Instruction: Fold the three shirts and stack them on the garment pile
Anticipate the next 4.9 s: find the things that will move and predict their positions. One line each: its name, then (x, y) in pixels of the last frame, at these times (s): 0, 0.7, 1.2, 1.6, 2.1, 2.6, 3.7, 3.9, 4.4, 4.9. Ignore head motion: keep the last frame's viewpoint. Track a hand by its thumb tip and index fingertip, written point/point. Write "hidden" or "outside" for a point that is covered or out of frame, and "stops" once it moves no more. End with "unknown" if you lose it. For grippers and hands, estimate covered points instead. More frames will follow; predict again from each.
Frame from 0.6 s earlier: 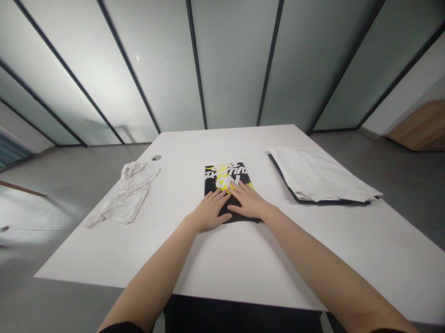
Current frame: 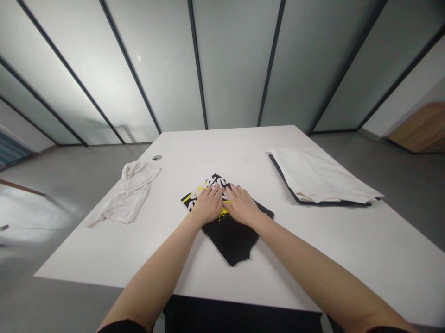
black T-shirt with yellow and white print: (227, 213) (228, 231) (224, 232) (217, 210) (214, 210) (228, 183) (315, 169) stops
left hand: (221, 201)/(224, 190) (212, 201)/(217, 194) (206, 194)/(205, 200) (198, 187)/(200, 182) (217, 197)/(214, 185) (205, 184)/(210, 181) (215, 190)/(218, 195) (215, 194)/(217, 194) (196, 190)/(189, 182) (159, 188)/(146, 190)
right hand: (224, 202)/(226, 190) (226, 209)/(229, 204) (248, 207)/(247, 208) (241, 188)/(239, 194) (229, 193)/(220, 200) (241, 162)/(230, 164) (271, 178)/(269, 177) (250, 191)/(246, 190) (243, 205)/(239, 194) (244, 206)/(239, 195)

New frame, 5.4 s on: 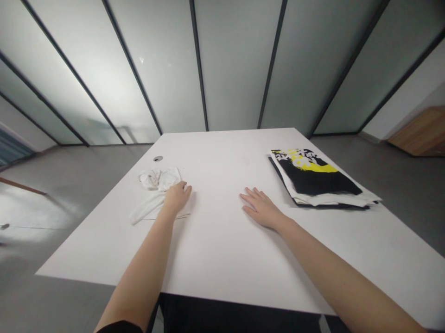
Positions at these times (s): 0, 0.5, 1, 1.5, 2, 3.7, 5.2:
white T-shirt: (159, 193) (218, 213) (226, 221) (229, 189) (230, 186) (229, 197) (235, 191)
left hand: (189, 187)/(187, 185) (209, 193)/(206, 185) (220, 192)/(215, 198) (171, 169)/(174, 165) (232, 206)/(237, 197) (186, 171)/(185, 179) (209, 193)/(220, 196)
right hand: (243, 207)/(239, 196) (244, 203)/(240, 199) (238, 204)/(243, 207) (272, 178)/(274, 180) (235, 204)/(238, 201) (255, 190)/(255, 185) (262, 183)/(258, 181)

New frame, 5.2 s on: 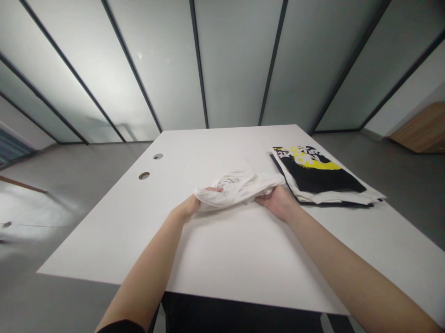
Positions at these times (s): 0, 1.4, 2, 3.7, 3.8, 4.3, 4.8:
white T-shirt: (236, 189) (223, 222) (218, 176) (218, 168) (219, 168) (222, 185) (222, 184)
left hand: (210, 192)/(221, 194) (180, 176)/(187, 180) (212, 192)/(213, 184) (169, 176)/(170, 173) (169, 177)/(168, 176) (185, 178)/(180, 187) (186, 185)/(182, 186)
right hand: (264, 181)/(259, 178) (279, 176)/(271, 177) (235, 213)/(232, 210) (266, 187)/(266, 182) (269, 184)/(271, 178) (267, 179)/(264, 185) (261, 185)/(264, 185)

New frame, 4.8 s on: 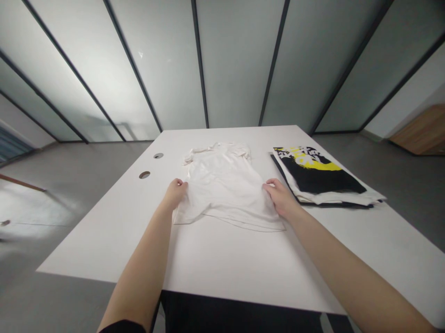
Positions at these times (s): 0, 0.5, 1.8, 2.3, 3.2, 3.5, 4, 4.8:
left hand: (187, 184)/(183, 186) (185, 176)/(177, 179) (192, 183)/(192, 179) (211, 209)/(213, 209) (211, 207)/(213, 209) (209, 209)/(211, 212) (209, 215)/(213, 213) (219, 187)/(215, 179)
right hand: (262, 185)/(265, 185) (267, 181)/(271, 177) (261, 189)/(257, 187) (246, 212)/(243, 213) (248, 211)/(246, 215) (249, 212)/(247, 215) (245, 205)/(242, 203) (243, 204)/(242, 191)

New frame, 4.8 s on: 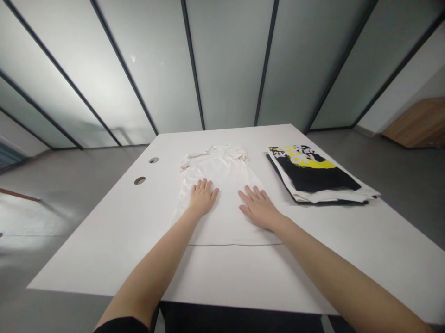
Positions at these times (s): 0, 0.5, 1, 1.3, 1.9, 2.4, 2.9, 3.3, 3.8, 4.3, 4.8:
white T-shirt: (224, 190) (226, 212) (231, 229) (228, 219) (234, 244) (233, 244) (232, 233) (226, 234) (226, 247) (223, 237) (223, 234)
left hand: (215, 190)/(211, 181) (222, 224)/(212, 206) (222, 185)/(219, 180) (219, 179)/(216, 175) (226, 216)/(217, 204) (214, 194)/(212, 191) (205, 183)/(201, 178) (200, 187)/(197, 183) (203, 201)/(196, 193) (195, 178)/(191, 176) (196, 179)/(199, 177)
right hand: (240, 206)/(239, 193) (243, 227)/(251, 225) (226, 195)/(232, 184) (227, 181)/(229, 176) (231, 214)/(234, 199) (233, 199)/(239, 191) (252, 176)/(259, 172) (229, 190)/(228, 183) (227, 205)/(235, 191) (238, 173)/(240, 170) (237, 173)/(236, 174)

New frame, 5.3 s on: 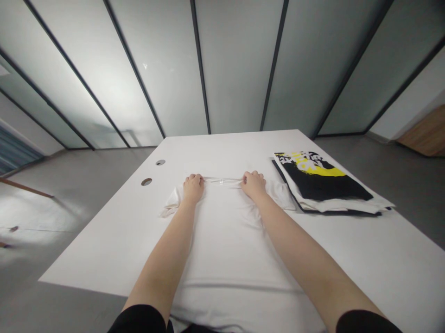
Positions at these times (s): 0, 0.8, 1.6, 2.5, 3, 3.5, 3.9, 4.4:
left hand: (201, 180)/(202, 180) (210, 185)/(212, 183) (209, 185)/(211, 181) (204, 181)/(200, 176) (200, 184)/(199, 177) (195, 186)/(193, 179) (198, 187)/(196, 179) (191, 186)/(196, 178)
right hand: (244, 182)/(243, 180) (236, 177)/(237, 176) (241, 169)/(239, 171) (243, 178)/(244, 173) (259, 179)/(257, 173) (254, 181)/(267, 176) (241, 177)/(249, 170) (241, 183)/(244, 176)

